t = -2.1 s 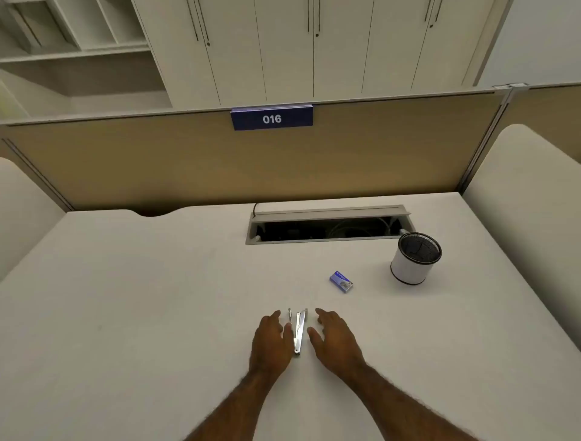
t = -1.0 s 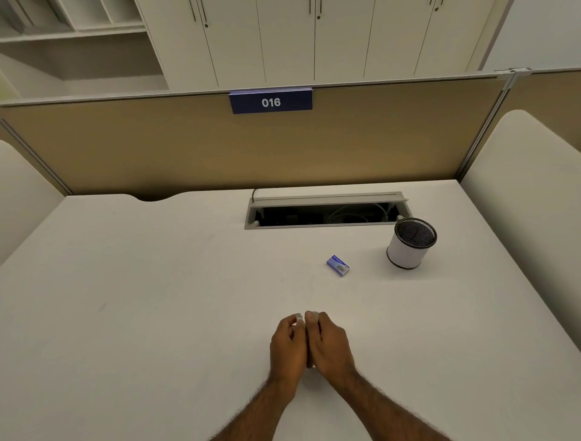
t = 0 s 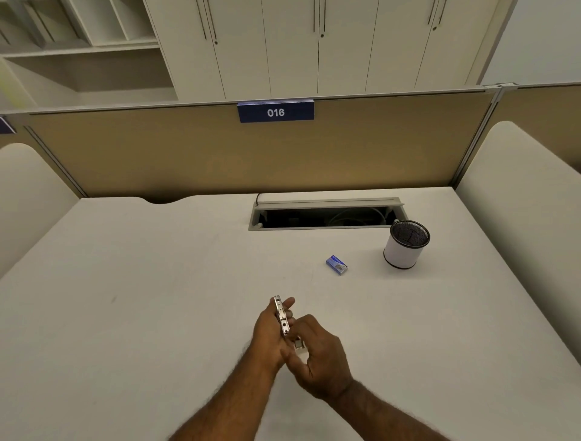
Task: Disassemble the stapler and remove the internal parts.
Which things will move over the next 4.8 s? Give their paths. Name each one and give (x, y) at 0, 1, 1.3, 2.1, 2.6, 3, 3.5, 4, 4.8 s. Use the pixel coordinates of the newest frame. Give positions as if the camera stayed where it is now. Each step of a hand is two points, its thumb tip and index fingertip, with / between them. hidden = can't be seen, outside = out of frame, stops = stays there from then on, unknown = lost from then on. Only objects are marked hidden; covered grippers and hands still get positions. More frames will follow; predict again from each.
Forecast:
silver metal stapler: (284, 322) (296, 353) (293, 342) (291, 359) (303, 359) (303, 361) (305, 350) (297, 346) (293, 356)
left hand: (277, 300)/(297, 304) (290, 302)/(307, 310) (286, 301)/(306, 311) (290, 308)/(301, 325) (321, 314)/(313, 331) (311, 313)/(307, 332) (306, 317)/(298, 334) (296, 310)/(306, 319) (297, 317)/(310, 327)
right hand: (282, 342)/(286, 336) (291, 315)/(290, 313) (282, 337)/(288, 340) (300, 348)/(296, 345) (309, 353)/(292, 350) (309, 353)/(293, 353) (312, 342)/(298, 347) (304, 342)/(299, 344) (298, 336)/(298, 328)

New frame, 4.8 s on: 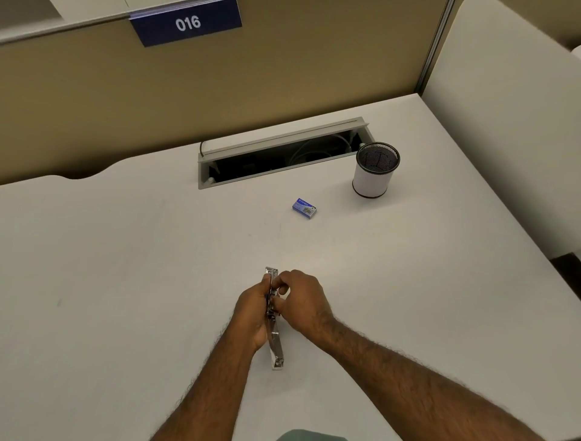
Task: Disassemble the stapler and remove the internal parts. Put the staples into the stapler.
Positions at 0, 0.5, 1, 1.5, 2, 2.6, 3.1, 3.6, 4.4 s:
silver metal stapler: (272, 316) (278, 303) (266, 317) (262, 320) (273, 309) (268, 308) (271, 307) (272, 304) (270, 300)
left hand: (269, 276)/(286, 282) (271, 267)/(284, 284) (262, 277)/(276, 288) (258, 278)/(274, 289) (260, 282)/(270, 278) (259, 273)/(272, 271) (256, 278)/(269, 271) (256, 272)/(266, 277) (243, 264)/(235, 247)
right hand: (274, 296)/(272, 287) (278, 288)/(278, 288) (340, 269)/(338, 273) (316, 275)/(312, 269) (317, 274)/(315, 273) (307, 266)/(301, 264) (305, 265)/(296, 267) (312, 264)/(314, 268) (374, 152)/(378, 148)

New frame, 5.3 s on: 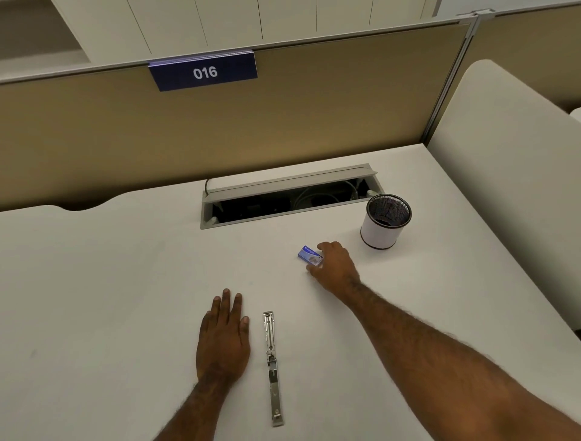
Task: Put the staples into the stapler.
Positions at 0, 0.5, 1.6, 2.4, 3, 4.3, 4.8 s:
small blue staple box: (310, 256) (308, 267) (294, 396) (296, 388) (289, 387) (296, 375) (295, 357)
left hand: (243, 318)/(236, 296) (239, 313)/(234, 292) (287, 390)/(284, 386) (288, 379)/(266, 358) (281, 382)/(267, 364) (292, 369)/(279, 349) (290, 350)/(277, 332)
right hand: (310, 265)/(320, 247) (314, 275)/(315, 266) (306, 395)/(306, 373) (317, 374)/(322, 379) (340, 362)/(348, 375) (315, 363)/(317, 365) (300, 363)/(304, 334)

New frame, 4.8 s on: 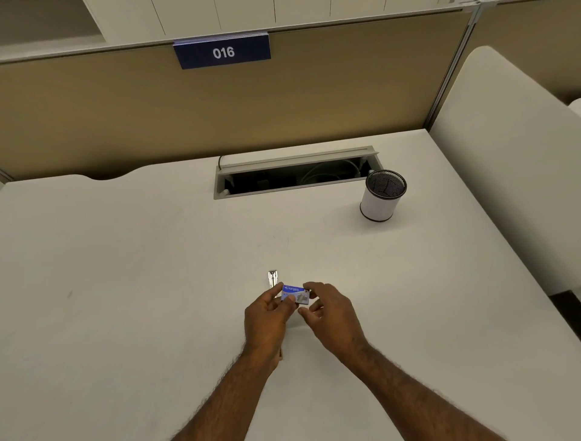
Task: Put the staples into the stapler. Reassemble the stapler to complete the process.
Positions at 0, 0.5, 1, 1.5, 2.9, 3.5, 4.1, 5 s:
silver metal stapler: (273, 280) (273, 280) (273, 280) (273, 280) (273, 280) (273, 280) (270, 313) (277, 317)
small blue staple box: (295, 295) (315, 230) (315, 219) stops
strip of staples: hidden (332, 322) (332, 322) (332, 322) (313, 308) (311, 301) (309, 295) (281, 282)
left hand: (291, 296)/(280, 283) (241, 281)/(232, 269) (239, 288)/(228, 271) (250, 281)/(255, 301) (284, 293)/(281, 302) (300, 312)/(303, 314) (287, 303)/(266, 301) (279, 291)/(294, 282)
right hand: (299, 307)/(304, 284) (325, 239)/(325, 232) (323, 228)/(328, 213) (327, 334)/(326, 307) (310, 313)/(317, 309) (299, 320)/(300, 305) (298, 299)/(303, 291) (281, 291)/(281, 276)

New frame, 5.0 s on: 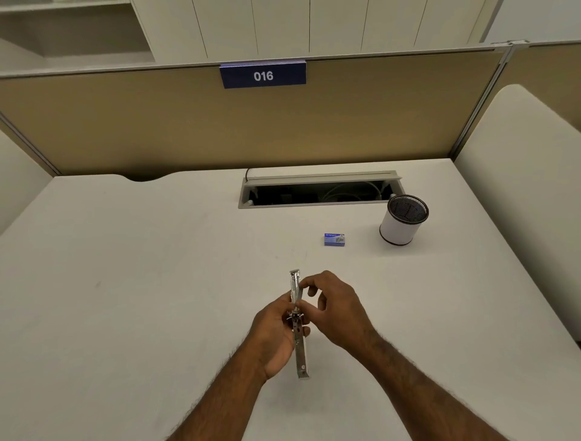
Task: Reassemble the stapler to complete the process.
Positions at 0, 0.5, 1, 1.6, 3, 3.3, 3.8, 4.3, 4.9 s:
silver metal stapler: (298, 323) (299, 321) (301, 327) (308, 334) (299, 325) (294, 302) (321, 309) (322, 309) (306, 303)
left hand: (295, 303)/(311, 295) (296, 303)/(309, 292) (300, 300)/(312, 303) (307, 319)/(322, 309) (299, 297)/(305, 299) (295, 299)/(305, 295) (310, 307)/(323, 300) (328, 315)/(316, 295) (314, 313)/(304, 298)
right hand: (297, 302)/(298, 287) (295, 300)/(295, 285) (298, 306)/(300, 291) (306, 294)/(317, 277) (308, 340)/(305, 291) (293, 339)/(286, 307) (352, 278)/(307, 283) (338, 274)/(308, 293) (319, 272)/(292, 292)

